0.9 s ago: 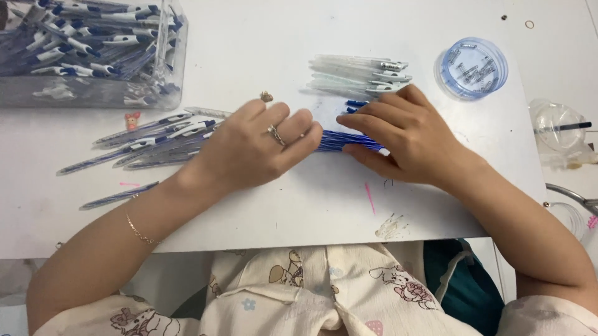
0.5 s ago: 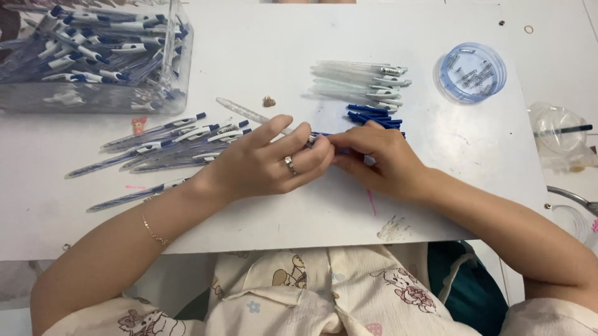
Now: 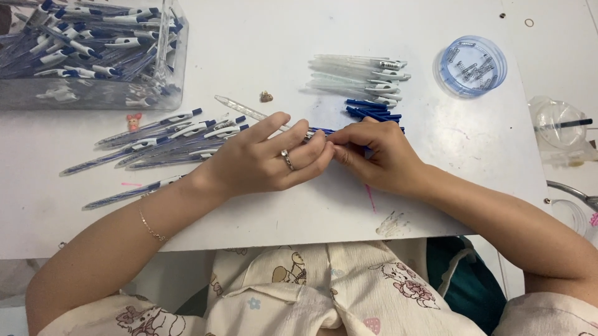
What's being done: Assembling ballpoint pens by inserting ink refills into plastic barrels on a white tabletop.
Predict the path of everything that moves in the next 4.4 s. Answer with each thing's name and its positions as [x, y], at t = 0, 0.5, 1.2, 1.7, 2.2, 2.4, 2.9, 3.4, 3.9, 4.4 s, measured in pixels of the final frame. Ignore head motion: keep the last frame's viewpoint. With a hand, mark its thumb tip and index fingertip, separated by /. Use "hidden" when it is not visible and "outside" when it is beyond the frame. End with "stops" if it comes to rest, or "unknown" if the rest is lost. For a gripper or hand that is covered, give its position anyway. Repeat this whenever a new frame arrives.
clear pen barrel with white clip: [259, 116] [236, 105] hidden hidden hidden hidden hidden [239, 125] [219, 117] [226, 102]
left hand: [321, 141]/[326, 146] [308, 115]/[310, 126] [282, 117]/[279, 105] [245, 117]/[236, 113] [313, 146]/[310, 161] [318, 152]/[313, 156] [274, 114]/[282, 134] [307, 137]/[310, 149] [305, 133]/[299, 142] [297, 125]/[290, 139]
right hand: [331, 149]/[324, 147] [449, 70]/[454, 84] [369, 107]/[362, 109] [387, 80]/[385, 68] [333, 159]/[330, 156] [335, 157]/[332, 156] [400, 100]/[407, 105] [369, 138]/[367, 119] [351, 153]/[355, 152] [360, 147]/[371, 150]

